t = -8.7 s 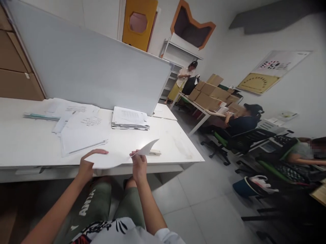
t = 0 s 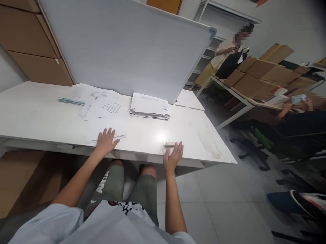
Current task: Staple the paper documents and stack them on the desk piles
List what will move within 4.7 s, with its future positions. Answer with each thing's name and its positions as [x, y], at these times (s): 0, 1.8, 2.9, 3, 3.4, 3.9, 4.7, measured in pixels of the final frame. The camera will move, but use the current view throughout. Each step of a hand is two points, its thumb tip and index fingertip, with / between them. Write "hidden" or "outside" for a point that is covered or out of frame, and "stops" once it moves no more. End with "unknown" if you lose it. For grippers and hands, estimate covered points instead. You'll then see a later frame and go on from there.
white paper set: [104, 131] [145, 147] [147, 140] [145, 143] [150, 145] stops
right hand: [167, 149]/[174, 142] [157, 154]/[156, 155] [164, 146]/[163, 141] [169, 147]/[168, 140] [170, 148]/[170, 139] [168, 156]/[166, 155] [167, 157]/[167, 156]

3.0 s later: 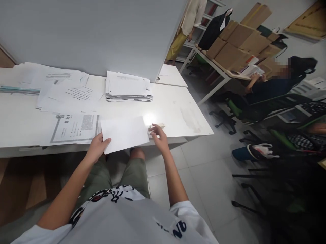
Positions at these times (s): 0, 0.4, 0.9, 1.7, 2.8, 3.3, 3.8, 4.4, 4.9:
cream stapler: [157, 127] [157, 127] [157, 127] [157, 127] [157, 127] [148, 123] [155, 128] stops
white paper set: [125, 133] [131, 134] [130, 136] [132, 136] [139, 135] [134, 139] [131, 111] [128, 85] [127, 87]
certificate papers with gray border: [74, 128] [74, 128] [74, 128] [74, 128] [74, 128] [74, 128] [74, 128] [74, 128] [73, 137]
left hand: [112, 138]/[111, 133] [120, 137]/[119, 132] [119, 139]/[119, 134] [122, 141]/[120, 134] [144, 146]/[149, 134] [146, 150]/[148, 136] unknown
right hand: [151, 132]/[150, 125] [153, 133]/[152, 123] [151, 141]/[150, 139] [151, 142]/[151, 141] [160, 129]/[166, 123] [148, 122]/[150, 116] [156, 120]/[156, 118] [156, 119]/[156, 119] [156, 120]/[156, 121]

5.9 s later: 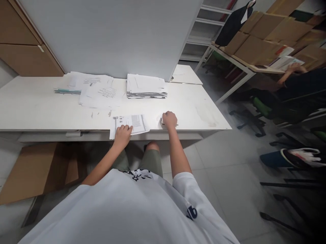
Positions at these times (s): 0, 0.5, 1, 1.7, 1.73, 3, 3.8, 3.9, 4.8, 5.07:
certificate papers with gray border: [129, 125] [129, 122] [146, 120] [145, 122] [145, 123] [147, 122] stops
left hand: [129, 134]/[133, 127] [132, 129]/[132, 120] [145, 129]/[151, 122] [146, 133]/[151, 124] [146, 133]/[151, 124] [149, 132]/[153, 124] [156, 132]/[165, 126] [156, 133]/[165, 126] [158, 132]/[166, 125] [162, 133]/[166, 124]
right hand: [166, 114]/[165, 116] [166, 112]/[165, 114] [163, 111]/[163, 113] [169, 108]/[165, 113] [169, 107]/[165, 113] [170, 105]/[166, 113] stops

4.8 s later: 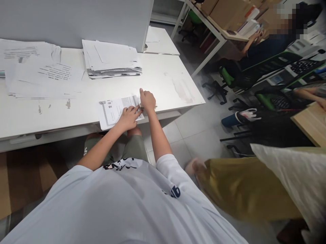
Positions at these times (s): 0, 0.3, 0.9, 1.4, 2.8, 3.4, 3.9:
certificate papers with gray border: [120, 111] [120, 109] [120, 107] [121, 106] [102, 110] [109, 56] [110, 61]
paper set with short lines of text: [51, 73] [51, 73] [51, 73] [51, 73] [51, 73] [51, 73] [37, 82]
left hand: [135, 120]/[142, 111] [139, 121]/[142, 109] [137, 115]/[142, 111] [139, 115]/[143, 111] [109, 112]/[114, 104] [121, 59]/[115, 52] [86, 89]/[79, 75]
right hand: [140, 86]/[140, 95] [140, 87]/[140, 96] [139, 88]/[140, 94] [139, 88]/[140, 94] [145, 98]/[142, 99] [141, 96]/[141, 99] [143, 100]/[142, 103]

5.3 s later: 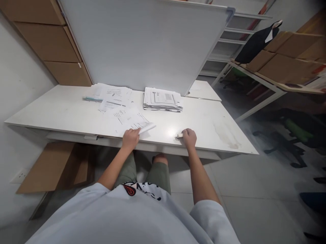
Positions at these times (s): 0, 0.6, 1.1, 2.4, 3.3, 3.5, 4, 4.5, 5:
cream stapler: [180, 137] [180, 135] [180, 134] [181, 132] stops
paper set with short lines of text: [137, 122] [167, 130] [165, 125] [152, 127] [164, 129] [163, 129] [166, 129] [166, 130] [162, 130]
paper sheets with dense dark text: [119, 117] [130, 117] stops
left hand: [136, 134]/[139, 128] [161, 143]/[162, 136] [159, 134]/[160, 126] [153, 139]/[155, 133] [166, 138]/[174, 136] [164, 137]/[171, 134] [168, 141]/[176, 137] [168, 142]/[176, 138] [163, 140]/[172, 136]
right hand: [185, 131]/[182, 134] [186, 131]/[184, 134] [187, 128]/[186, 132] [187, 127]/[187, 131] [187, 126]/[186, 130] [188, 126]/[186, 130] [188, 126]/[186, 130] [188, 127]/[184, 125] [188, 127]/[184, 126]

